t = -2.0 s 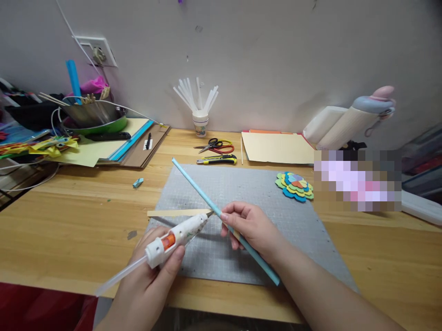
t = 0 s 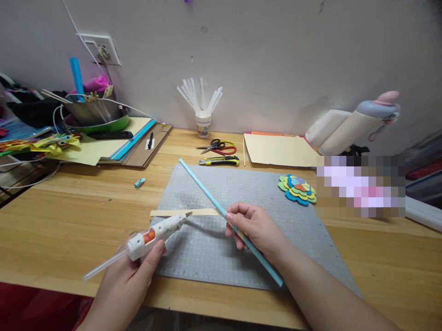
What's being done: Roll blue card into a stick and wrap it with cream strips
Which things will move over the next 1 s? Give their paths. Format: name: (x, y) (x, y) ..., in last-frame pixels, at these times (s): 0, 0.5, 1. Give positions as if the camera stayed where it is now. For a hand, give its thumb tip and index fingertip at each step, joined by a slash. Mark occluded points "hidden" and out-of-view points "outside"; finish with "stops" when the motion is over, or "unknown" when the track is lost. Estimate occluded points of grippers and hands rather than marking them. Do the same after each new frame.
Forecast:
white hot glue gun: (157, 235) (158, 236) (116, 209)
rolled blue card stick: (230, 221) (230, 221) (240, 213)
cream paper strip: (191, 211) (190, 211) (183, 194)
left hand: (161, 243)/(163, 253) (163, 243)/(161, 254) (122, 219)/(111, 223)
right hand: (224, 213)/(227, 219) (225, 213)/(227, 219) (237, 200)/(230, 208)

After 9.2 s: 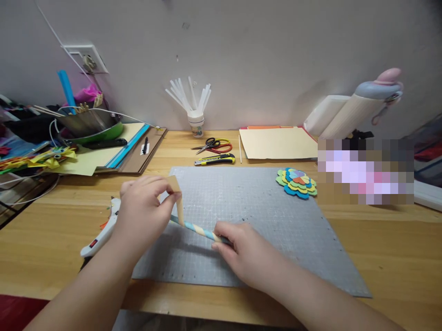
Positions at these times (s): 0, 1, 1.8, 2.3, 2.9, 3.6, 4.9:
rolled blue card stick: (207, 234) (210, 249) (219, 235) (219, 237) (226, 235) (220, 227) (216, 227)
cream paper strip: (179, 202) (199, 284) (186, 265) (216, 272) (228, 274) (226, 262) (220, 262)
left hand: (177, 190)/(171, 200) (222, 239)/(218, 249) (225, 229)/(215, 244) (224, 232)/(217, 255) (227, 239)/(223, 259) (228, 230)/(218, 238) (222, 223)/(216, 238)
right hand: (216, 248)/(224, 253) (237, 209)/(221, 213) (226, 199)/(230, 206) (228, 199)/(225, 202) (238, 191)/(231, 191) (228, 199)/(225, 198) (223, 208)/(215, 209)

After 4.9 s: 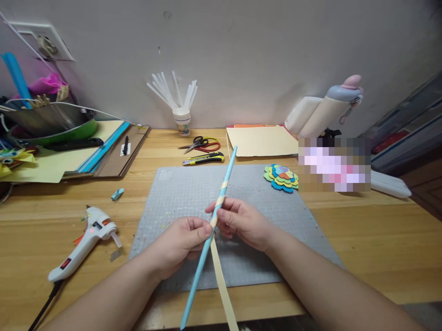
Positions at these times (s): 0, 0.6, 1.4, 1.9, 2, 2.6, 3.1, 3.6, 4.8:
white hot glue gun: (91, 235) (91, 235) (92, 235) (99, 240) (126, 249) (168, 245) (168, 241) (162, 240) (138, 243)
rolled blue card stick: (211, 230) (238, 196) (243, 239) (239, 238) stops
cream paper strip: (218, 267) (203, 223) (191, 210) (192, 210) (192, 208) (186, 210) (185, 213) (186, 212) (193, 211)
left hand: (217, 225)/(211, 241) (196, 211)/(199, 210) (99, 241)/(79, 233) (90, 266)/(113, 243) (126, 275)/(140, 242) (167, 259)/(174, 250) (168, 253)/(173, 250) (164, 251)/(166, 264) (137, 248)/(148, 250)
right hand: (217, 210)/(209, 211) (225, 200)/(224, 195) (215, 213)/(210, 214) (214, 213)/(213, 211) (215, 211)/(213, 210) (214, 213)/(213, 212) stops

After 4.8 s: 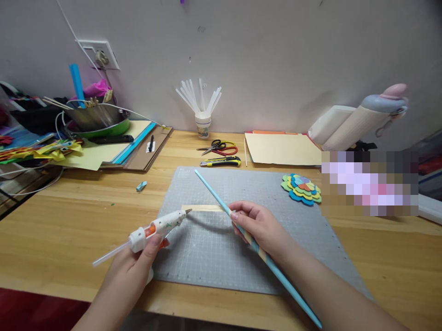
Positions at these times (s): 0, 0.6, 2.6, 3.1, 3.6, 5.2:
white hot glue gun: (157, 230) (115, 211) (109, 229) stops
rolled blue card stick: (250, 239) (260, 235) (241, 317) (249, 299) (262, 298) outside
cream paper strip: (210, 208) (208, 197) (184, 293) (197, 282) (198, 284) outside
left hand: (158, 233)/(164, 238) (123, 220)/(103, 221) (154, 273)/(147, 276) (171, 249)/(166, 251) (175, 250)/(169, 253) unknown
right hand: (230, 214)/(227, 213) (240, 205)/(236, 209) (233, 320)/outside (256, 311)/(255, 321) (273, 311)/(262, 318) outside

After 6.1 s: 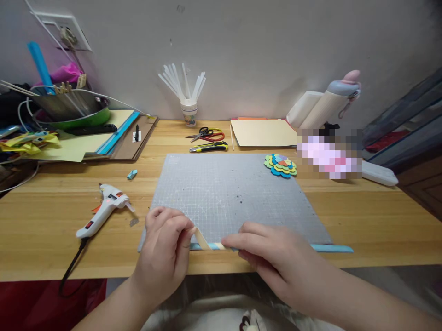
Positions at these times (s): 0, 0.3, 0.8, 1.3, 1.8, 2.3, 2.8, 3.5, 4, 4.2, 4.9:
white hot glue gun: (107, 205) (107, 205) (107, 205) (108, 202) (143, 217) (182, 225) (183, 223) (172, 232) (163, 237) (164, 236) (101, 197)
rolled blue card stick: (252, 246) (252, 247) (263, 236) (252, 223) stops
cream paper strip: (203, 242) (205, 238) (207, 226) (204, 221) (205, 216) (209, 214) (209, 214) (207, 215) stops
left hand: (185, 228)/(192, 233) (189, 220)/(193, 226) (188, 219)/(192, 223) (124, 209)/(101, 201) (142, 226)/(147, 226) (177, 238)/(180, 235) (178, 237)/(178, 243) (166, 247)/(165, 253) (158, 255)/(163, 248) (160, 253)/(164, 251) (111, 204)/(99, 212)
right hand: (249, 251)/(223, 250) (250, 250)/(220, 242) (257, 244)/(222, 233) (247, 229)/(221, 219) (243, 225)/(220, 215) stops

